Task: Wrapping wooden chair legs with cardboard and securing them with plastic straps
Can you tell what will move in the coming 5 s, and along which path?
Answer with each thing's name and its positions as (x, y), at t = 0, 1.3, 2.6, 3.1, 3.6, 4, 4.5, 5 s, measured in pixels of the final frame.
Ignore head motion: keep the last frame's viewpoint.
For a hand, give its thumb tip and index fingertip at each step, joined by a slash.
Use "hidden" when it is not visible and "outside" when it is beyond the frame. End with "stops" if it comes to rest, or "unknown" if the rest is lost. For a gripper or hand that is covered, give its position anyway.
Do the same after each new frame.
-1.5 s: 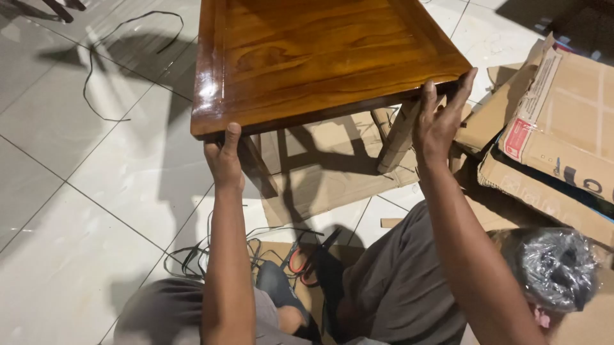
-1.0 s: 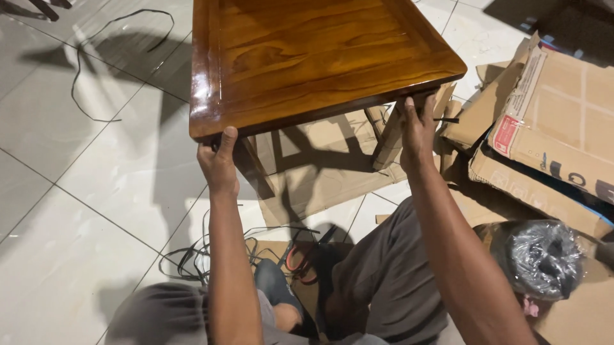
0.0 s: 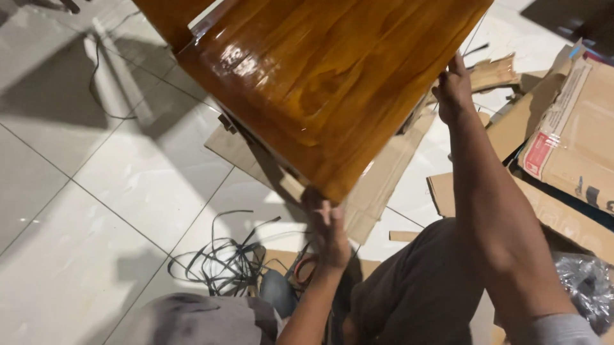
glossy wooden chair: (326, 77) (328, 74) (318, 47) stops
red-handled scissors: (305, 268) (305, 268) (293, 258) (272, 249) (280, 250) (280, 250) hidden hidden
left hand: (333, 213)/(332, 203) (318, 216)/(320, 212) (280, 278)/(276, 264) (267, 261)/(257, 258) (307, 236)/(304, 236) (339, 235)/(337, 237) (384, 243)/(382, 243) (426, 260)/(425, 260)
right hand: (442, 57)/(444, 44) (365, 203)/(365, 186) (301, 265)/(301, 259) (299, 265)/(301, 260) (308, 260)/(311, 255) (344, 259)/(343, 255) (387, 273)/(388, 267) (428, 289)/(426, 280)

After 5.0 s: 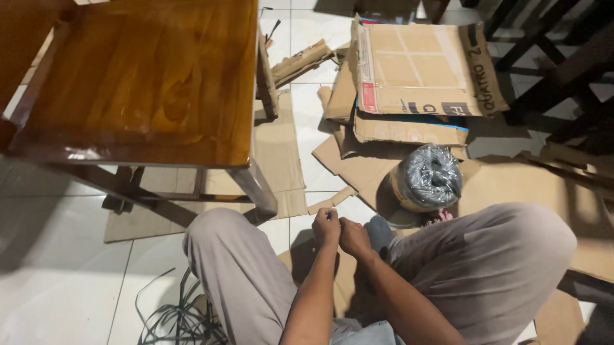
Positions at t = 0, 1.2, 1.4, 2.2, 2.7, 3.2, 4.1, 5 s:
folded cardboard strip with red print: (300, 63) (300, 63) (300, 63) (300, 63) (300, 63) (300, 63) (317, 66) (326, 80)
left hand: (333, 212)/(333, 213) (316, 137)/(316, 136) (311, 133)/(310, 130) (301, 115)/(291, 107) (306, 116)/(294, 103) (293, 132)/(295, 116) (308, 111)/(296, 101) (309, 115)/(297, 102)
right hand: (341, 232)/(338, 227) (345, 120)/(339, 118) (348, 92)/(345, 92) (336, 110)/(330, 104) (307, 72)/(310, 73) (285, 50)/(289, 47) (314, 71)/(316, 67) (331, 78)/(329, 81)

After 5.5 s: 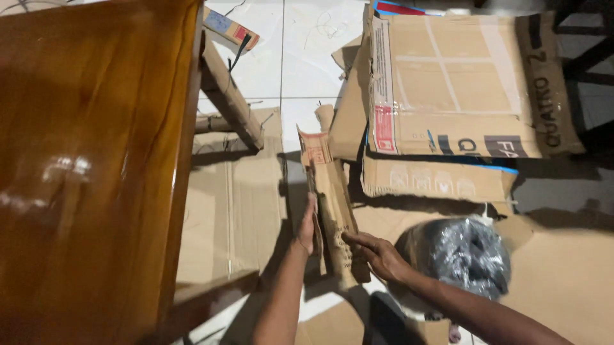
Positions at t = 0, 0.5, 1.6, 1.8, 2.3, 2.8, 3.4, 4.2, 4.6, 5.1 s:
plain folded cardboard strip: (318, 225) (296, 284) (284, 330) (273, 317) (240, 276) (224, 275) (227, 274) (221, 281) (223, 276) (218, 280)
folded cardboard strip with red print: (335, 206) (379, 275) (367, 223) stops
left hand: (311, 198)/(319, 196) (319, 297)/(286, 273) (258, 313)/(259, 294) (256, 309)/(259, 301) (222, 272)/(223, 252) (217, 282)/(212, 254) (256, 260)/(229, 249) (216, 288)/(225, 246) (207, 255)/(225, 239) (239, 260)/(222, 250)
right hand: (358, 247)/(344, 237) (390, 298)/(383, 270) (296, 339)/(288, 333) (284, 327)/(275, 315) (250, 276)/(249, 267) (242, 265)/(250, 260) (254, 272)/(245, 262) (203, 314)/(218, 253) (206, 307)/(222, 274) (210, 303)/(223, 272)

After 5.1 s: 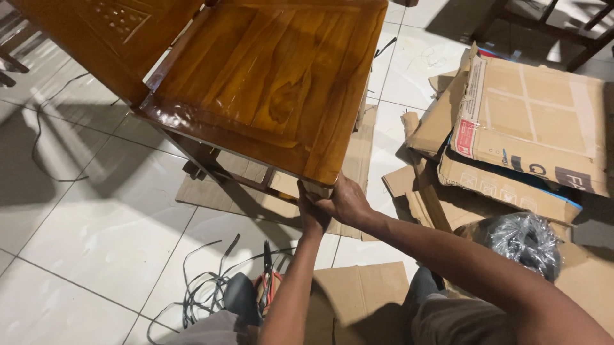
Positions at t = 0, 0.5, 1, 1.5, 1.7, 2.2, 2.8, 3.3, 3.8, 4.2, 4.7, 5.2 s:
plain folded cardboard strip: (317, 192) (315, 194) (317, 192) (316, 195) (315, 198) (318, 194) (320, 192) (329, 205) (332, 212) (329, 221) stops
left hand: (334, 183)/(318, 174) (293, 189)/(302, 178) (311, 180)/(301, 170) (344, 209)/(303, 182) (321, 215)/(325, 195) (336, 203)/(319, 187) (311, 194)/(314, 188) (304, 230)/(284, 212) (318, 234)/(303, 217) (319, 235)/(305, 219) (299, 251)/(288, 236) (250, 268)/(240, 259)
right hand: (313, 203)/(326, 183) (313, 206)/(322, 185) (307, 201)/(322, 177) (312, 202)/(321, 179) (309, 204)/(319, 180) (313, 204)/(322, 181) (313, 208)/(323, 182) (322, 217)/(330, 191) (323, 216)/(341, 197) (321, 219)/(340, 192) (351, 256)/(363, 233) (313, 300)/(315, 279)

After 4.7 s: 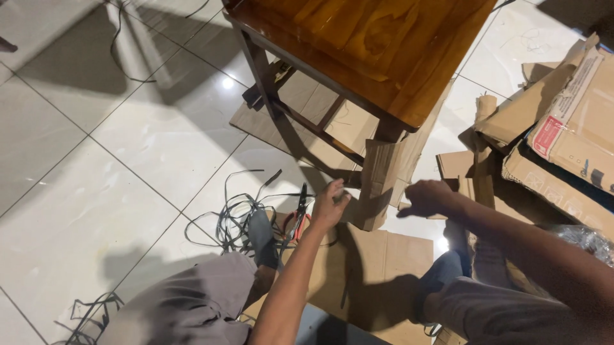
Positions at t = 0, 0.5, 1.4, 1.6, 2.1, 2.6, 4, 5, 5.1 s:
long black plastic strap: (230, 182) (230, 182) (230, 182) (224, 188) (225, 193) (234, 196) (278, 158) (304, 174) (302, 170)
left hand: (350, 196)/(342, 180) (296, 199)/(288, 189) (224, 204)/(224, 203) (219, 194)/(221, 193) (230, 200)/(230, 209) (226, 208)/(224, 212) (271, 150)/(273, 152) (292, 176)/(294, 180) (285, 172)/(287, 176)
right hand: (397, 217)/(413, 202) (351, 242)/(354, 227) (306, 261)/(299, 236) (306, 262)/(298, 238) (306, 263)/(299, 241) (303, 261)/(298, 241) (288, 212)/(284, 200) (310, 170)/(307, 162) (310, 170)/(306, 163)

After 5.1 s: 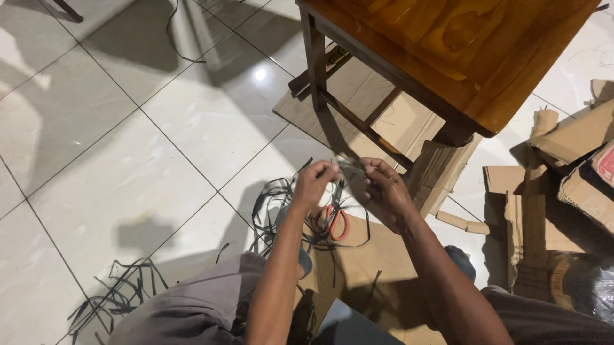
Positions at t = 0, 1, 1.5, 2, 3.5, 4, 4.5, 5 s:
long black plastic strap: (350, 168) (332, 153) (276, 141) (221, 144) (187, 171) stops
black plastic strap piece: hidden hidden hidden hidden hidden hidden (159, 299) (138, 260)
left hand: (336, 169)/(337, 173) (295, 149)/(292, 157) (195, 119)/(192, 125) (97, 157)/(100, 155) (246, 275)/(245, 268) (201, 323)/(182, 330) (172, 311)/(173, 309) (140, 264)/(142, 260)
right hand: (366, 170)/(362, 162) (366, 161)/(361, 170) (356, 160)/(357, 170) (355, 155)/(358, 157) (240, 280)/(235, 275) (245, 286)/(242, 275) (246, 272)/(247, 266) (253, 247)/(258, 247)

